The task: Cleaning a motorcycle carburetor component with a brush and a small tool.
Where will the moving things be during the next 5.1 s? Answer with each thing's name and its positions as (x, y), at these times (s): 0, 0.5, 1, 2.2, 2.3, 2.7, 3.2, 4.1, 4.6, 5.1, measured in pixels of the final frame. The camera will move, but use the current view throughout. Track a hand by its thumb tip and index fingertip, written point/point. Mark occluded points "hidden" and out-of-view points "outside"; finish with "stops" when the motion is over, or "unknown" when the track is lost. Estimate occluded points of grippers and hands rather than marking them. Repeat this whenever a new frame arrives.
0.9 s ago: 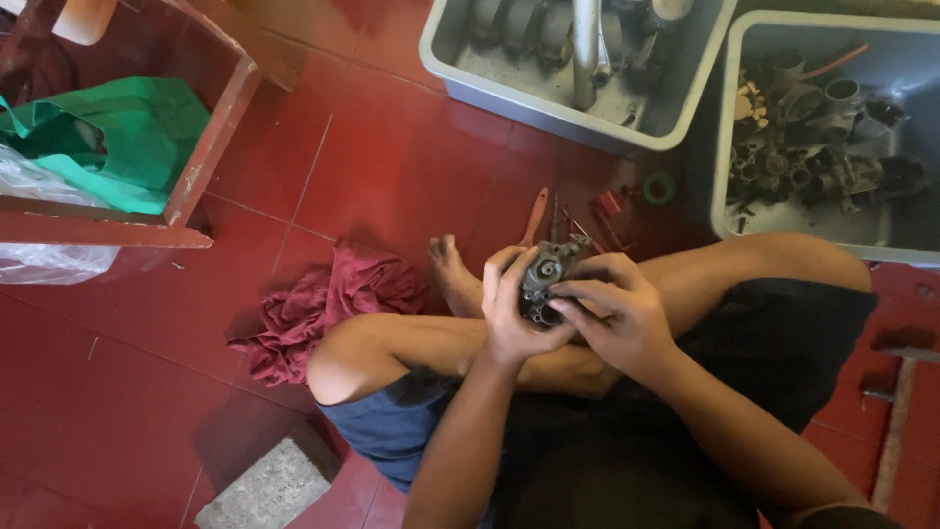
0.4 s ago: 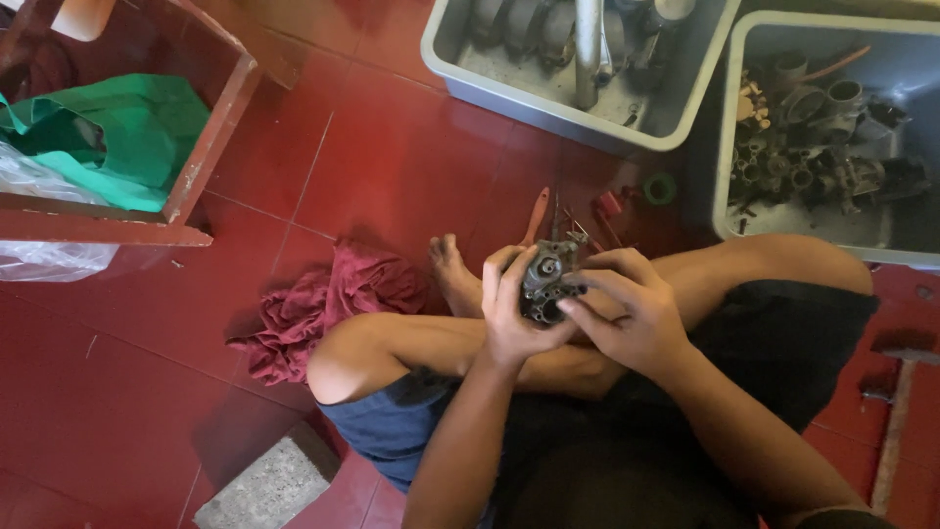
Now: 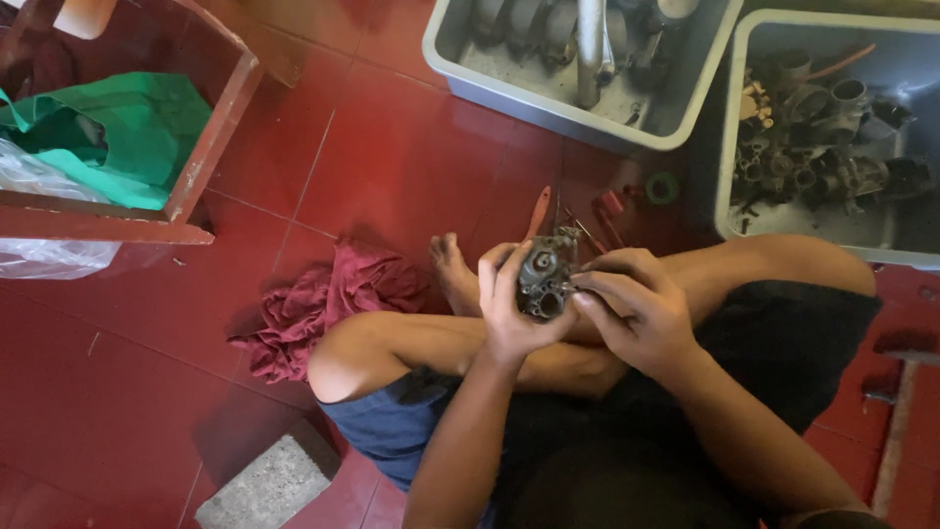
grey metal carburetor body: (545, 278) (544, 286) (529, 276) (534, 278) (533, 278) (535, 279) (522, 263) (499, 263) (509, 267) (514, 249)
small thin metal tool: (579, 287) (604, 268) (607, 271) (589, 278) (588, 280) (582, 285) (600, 267) (583, 276) (556, 289) (588, 270)
left hand: (573, 290)/(535, 245) (566, 299)/(527, 252) (551, 292)/(503, 251) (557, 284)/(510, 252) (556, 283)/(511, 252) (559, 284)/(513, 252) (512, 268)/(499, 231) (459, 258)/(515, 237) (475, 258)/(521, 241) (514, 252)/(486, 227)
right hand: (580, 289)/(576, 281) (618, 275)/(616, 262) (622, 269)/(621, 256) (598, 285)/(599, 273) (595, 288)/(595, 274) (583, 292)/(583, 279) (610, 266)/(612, 255) (585, 280)/(583, 261) (558, 298)/(557, 290) (591, 278)/(598, 268)

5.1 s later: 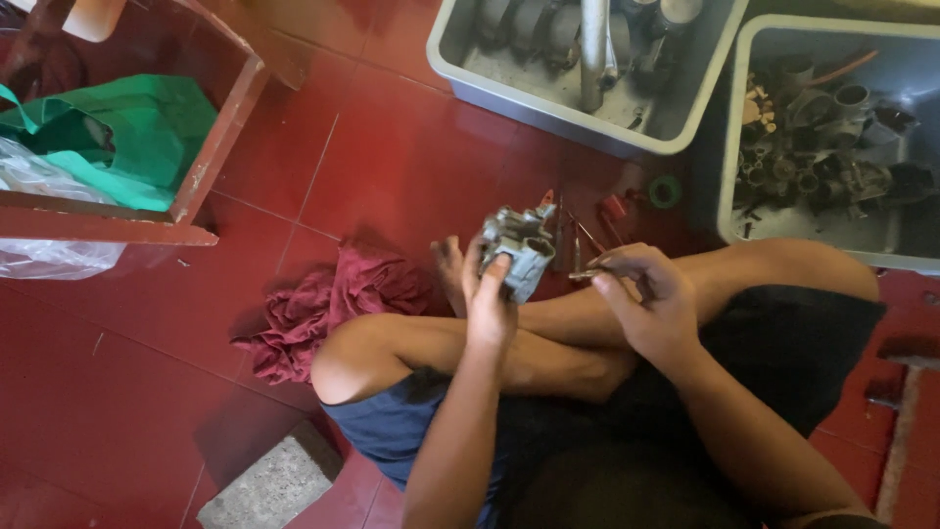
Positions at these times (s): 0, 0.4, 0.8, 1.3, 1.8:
left hand: (516, 255)/(489, 230) (539, 260)/(486, 224) (546, 272)/(493, 247) (544, 271)/(483, 255) (551, 279)/(493, 248)

